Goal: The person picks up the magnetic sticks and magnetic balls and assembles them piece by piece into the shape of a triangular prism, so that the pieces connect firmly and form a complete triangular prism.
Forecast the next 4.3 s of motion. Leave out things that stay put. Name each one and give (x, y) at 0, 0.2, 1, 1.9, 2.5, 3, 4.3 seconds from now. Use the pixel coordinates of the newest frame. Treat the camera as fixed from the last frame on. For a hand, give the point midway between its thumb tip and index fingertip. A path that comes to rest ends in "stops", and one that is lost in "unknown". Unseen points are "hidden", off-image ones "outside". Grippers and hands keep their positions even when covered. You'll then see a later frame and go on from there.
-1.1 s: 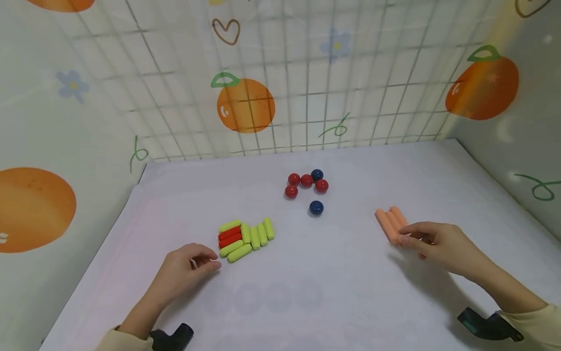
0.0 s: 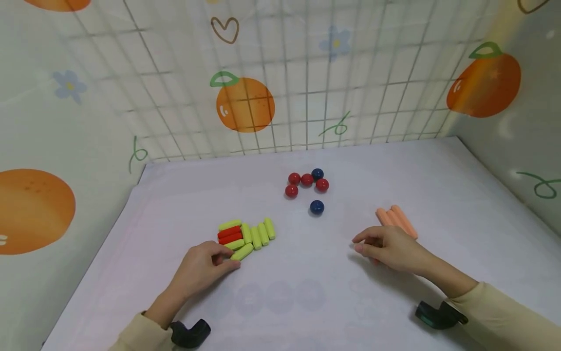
short lime-green magnetic stick: (242, 252) (242, 254) (251, 278) (267, 280) (273, 276) (279, 275) (288, 283)
dark blue magnetic ball: (316, 208) (316, 208) (316, 208) (320, 215) (311, 259) (306, 265) (296, 261)
left hand: (235, 260) (234, 262) (242, 281) (259, 284) (265, 281) (270, 279) (277, 288)
right hand: (352, 246) (349, 235) (323, 211) (318, 218) (309, 263) (303, 270) (301, 271)

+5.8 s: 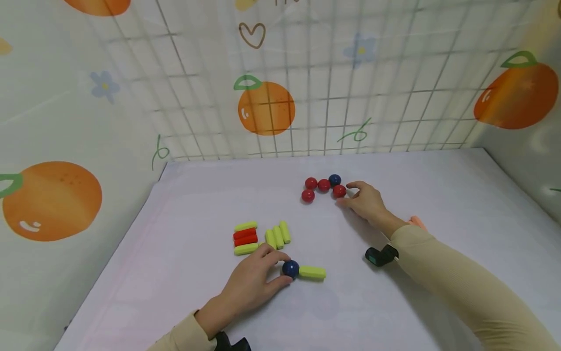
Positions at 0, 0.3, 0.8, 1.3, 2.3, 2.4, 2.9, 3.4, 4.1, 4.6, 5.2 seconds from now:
short lime-green magnetic stick: (312, 273) (310, 269) (310, 268) (310, 266) (314, 266) (314, 266) (326, 267) (334, 266) (338, 266) stops
dark blue magnetic ball: (290, 269) (288, 269) (289, 267) (289, 267) (292, 267) (292, 267) (304, 268) (312, 266) (316, 266) stops
red magnetic ball: (339, 191) (337, 190) (337, 193) (339, 227) (336, 263) (336, 263) (349, 265) (358, 265) (361, 266) stops
left hand: (289, 272) (287, 271) (287, 271) (287, 270) (291, 269) (291, 269) (259, 262) (258, 266) (259, 258) (251, 260) (257, 265)
right hand: (341, 194) (338, 192) (336, 196) (336, 231) (332, 268) (332, 268) (343, 270) (350, 269) (355, 269) stops

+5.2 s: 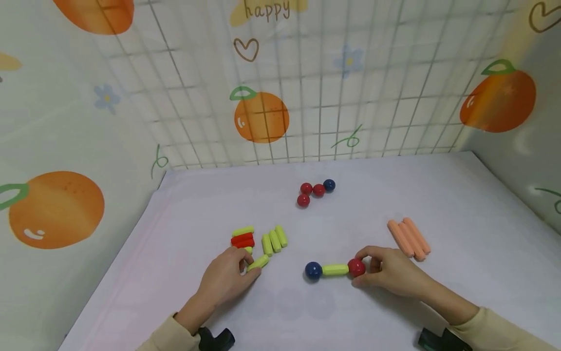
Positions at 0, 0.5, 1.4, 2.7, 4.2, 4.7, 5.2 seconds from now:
short lime-green magnetic stick: (259, 263) (253, 272) (274, 260) (311, 246) stops
left hand: (254, 268) (251, 276) (271, 263) (306, 247) (304, 267) stops
right hand: (351, 271) (350, 271) (350, 270) (348, 271) (343, 270) (344, 271) (345, 211)

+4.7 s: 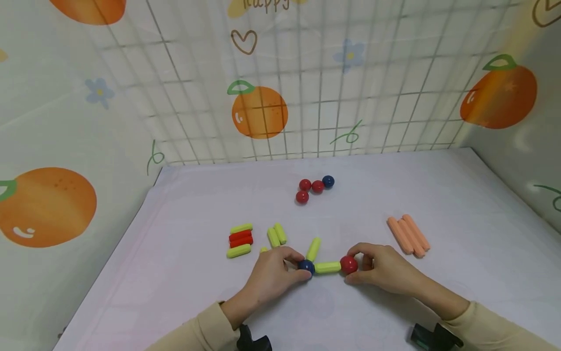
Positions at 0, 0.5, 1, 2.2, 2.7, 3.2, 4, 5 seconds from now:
dark blue magnetic ball: (328, 181) (328, 181) (328, 181) (336, 191) (331, 220) (329, 237) (331, 240) (322, 237)
right hand: (344, 269) (345, 209) (328, 185) (334, 194) (328, 223) (326, 240) (327, 245) (372, 232)

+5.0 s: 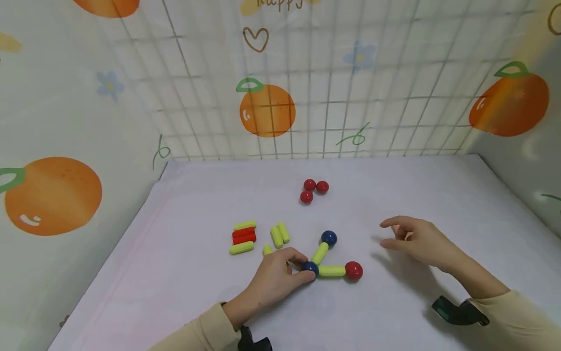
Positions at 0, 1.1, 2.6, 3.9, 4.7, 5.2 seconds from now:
red magnetic ball: (353, 270) (353, 266) (353, 266) (353, 267) (354, 265) (351, 257)
long peach magnetic stick: hidden (425, 234) (385, 234) (370, 237) stops
left hand: (309, 268) (311, 269) (311, 272) (311, 272) (266, 258) (259, 263)
right hand: (377, 235) (434, 243) (395, 246) (377, 250) (352, 268) (348, 258)

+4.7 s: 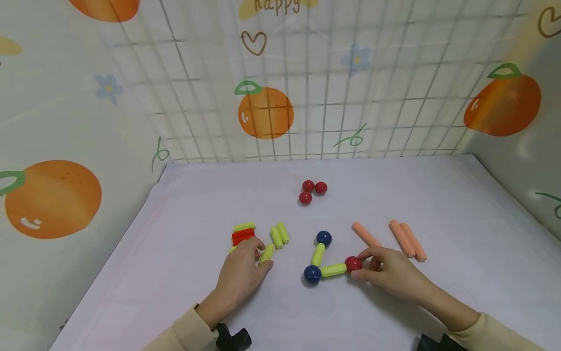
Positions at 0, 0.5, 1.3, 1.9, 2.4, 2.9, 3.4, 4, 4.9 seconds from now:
dark blue magnetic ball: (313, 274) (315, 276) (337, 294) (341, 286) (350, 280) stops
red magnetic ball: (353, 264) (350, 257) (344, 252) (340, 246) (322, 246) stops
short lime-green magnetic stick: (318, 254) (316, 255) (322, 275) (323, 272) (328, 280) stops
dark blue magnetic ball: (323, 239) (318, 237) (308, 258) (306, 258) (306, 280) (306, 279) (306, 281) stops
short lime-green magnetic stick: (266, 254) (265, 257) (281, 253) (298, 244) (305, 251) (311, 254) (316, 258) (315, 259) (316, 262)
short lime-green magnetic stick: (276, 238) (276, 238) (277, 262) hidden hidden hidden hidden hidden (273, 248)
left hand: (266, 258) (259, 264) (274, 257) (291, 250) (299, 258) (305, 262) (309, 266) (306, 266) (307, 274)
right hand: (351, 267) (347, 258) (341, 251) (340, 287) (344, 279) stops

